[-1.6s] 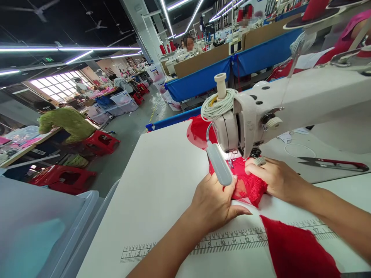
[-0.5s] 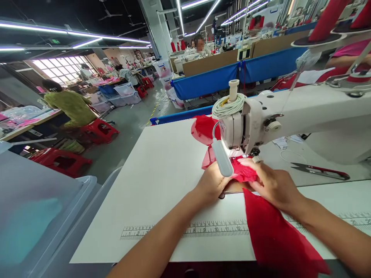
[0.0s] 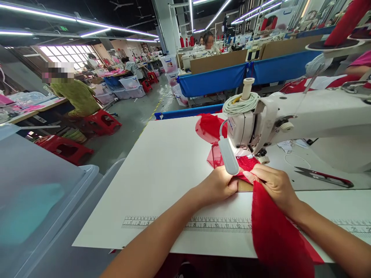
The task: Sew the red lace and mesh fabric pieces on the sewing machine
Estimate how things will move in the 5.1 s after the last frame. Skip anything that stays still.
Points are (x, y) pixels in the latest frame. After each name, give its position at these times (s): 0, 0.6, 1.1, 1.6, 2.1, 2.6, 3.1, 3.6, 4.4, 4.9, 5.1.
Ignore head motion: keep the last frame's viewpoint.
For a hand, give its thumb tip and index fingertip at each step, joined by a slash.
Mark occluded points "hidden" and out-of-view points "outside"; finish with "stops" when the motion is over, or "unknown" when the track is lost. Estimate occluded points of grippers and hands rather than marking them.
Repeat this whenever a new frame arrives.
red lace and mesh fabric piece: (241, 164) (242, 172) (245, 171) (245, 171) (245, 171) (242, 169) (241, 168) (241, 167) (224, 156) stops
left hand: (235, 180)/(242, 184) (235, 178)/(234, 186) (259, 211)/(242, 192) (262, 221)/(244, 186) (257, 211)/(241, 179) (251, 202)/(236, 173) (250, 211)/(236, 175) (238, 181)/(233, 179) (237, 173)/(239, 177) (237, 173)/(243, 173) (237, 173)/(237, 176)
right hand: (248, 173)/(261, 188) (265, 179)/(252, 181) (270, 180)/(260, 184) (269, 178)/(262, 185) (270, 174)/(263, 183) (264, 171)/(254, 177) (262, 171)/(252, 174) (255, 171)/(247, 165) (247, 173)/(243, 175) unknown

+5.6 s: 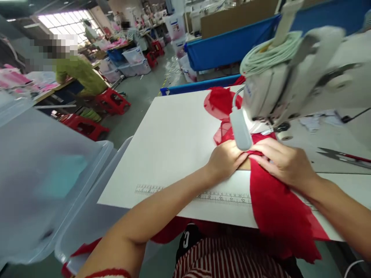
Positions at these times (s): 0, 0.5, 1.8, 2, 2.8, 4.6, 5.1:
red lace and mesh fabric piece: (231, 134) (252, 141) (252, 139) (252, 139) (240, 132) hidden (220, 115)
left hand: (249, 152)/(247, 153) (253, 158)/(245, 160) (259, 171)/(245, 152) (256, 169)/(245, 149) (267, 176)/(245, 154) unknown
right hand: (256, 153)/(253, 150) (272, 149)/(259, 153) (274, 147)/(261, 151) (272, 146)/(258, 146) (268, 150)/(253, 153) (270, 138)/(260, 137) (283, 149)/(276, 153)

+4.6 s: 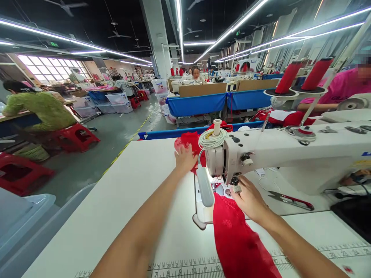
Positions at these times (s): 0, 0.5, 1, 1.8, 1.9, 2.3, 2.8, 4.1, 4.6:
red lace and mesh fabric piece: (238, 239) (238, 239) (249, 257) (253, 263) (256, 262) (262, 251) (238, 249) (243, 254) (243, 255)
right hand: (235, 186)/(227, 186) (244, 199)/(241, 202) (256, 245)/(259, 250) (272, 232)/(270, 236) (271, 234)/(263, 228) (278, 243)/(271, 227) outside (228, 217)/(217, 205) (228, 214)/(216, 205)

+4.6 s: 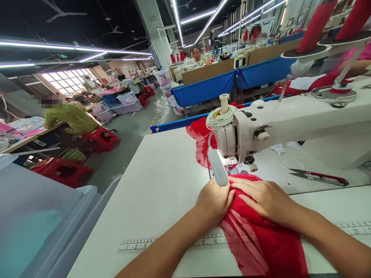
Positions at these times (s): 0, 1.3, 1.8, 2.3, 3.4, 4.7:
red lace and mesh fabric piece: (261, 228) (260, 226) (258, 222) (261, 222) (259, 214) (257, 207)
left hand: (231, 191)/(230, 196) (217, 189)/(228, 182) (220, 186)/(228, 179) (241, 201)/(232, 201) (247, 211)/(234, 180) (251, 219)/(233, 185)
right hand: (243, 193)/(230, 185) (249, 185)/(234, 179) (247, 182)/(234, 177) (251, 188)/(235, 183) (249, 182)/(235, 178) (250, 180)/(243, 188)

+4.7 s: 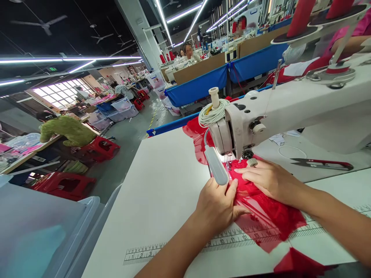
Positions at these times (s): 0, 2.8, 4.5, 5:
red lace and mesh fabric piece: (262, 202) (257, 196) (245, 174) (248, 174)
left hand: (257, 216)/(235, 182) (242, 211)/(243, 221) (228, 176)/(221, 180) (242, 188)/(222, 184)
right hand: (252, 175)/(245, 184) (251, 175)/(240, 176) unknown

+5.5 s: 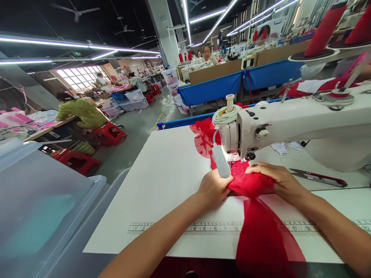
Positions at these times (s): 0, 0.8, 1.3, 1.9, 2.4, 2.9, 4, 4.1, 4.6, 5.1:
red lace and mesh fabric piece: (246, 180) (244, 189) (243, 191) (243, 192) (241, 189) (242, 189) (243, 171) (243, 173) (244, 185) (246, 188)
left hand: (227, 184)/(226, 189) (230, 181)/(233, 184) (227, 184)/(233, 182) (225, 183)/(232, 181) (224, 179)/(229, 178) (223, 179)/(231, 178) (224, 176)/(221, 177) (226, 184)/(227, 180) (225, 183)/(230, 186) (253, 214)/(237, 189)
right hand: (251, 179)/(243, 175) (250, 175)/(248, 185) (252, 177)/(248, 186) (251, 177)/(247, 185) (254, 178)/(247, 183) (253, 177)/(250, 186) (252, 171)/(252, 185) (249, 171)/(253, 186) (255, 182)/(242, 181) (258, 182)/(249, 187)

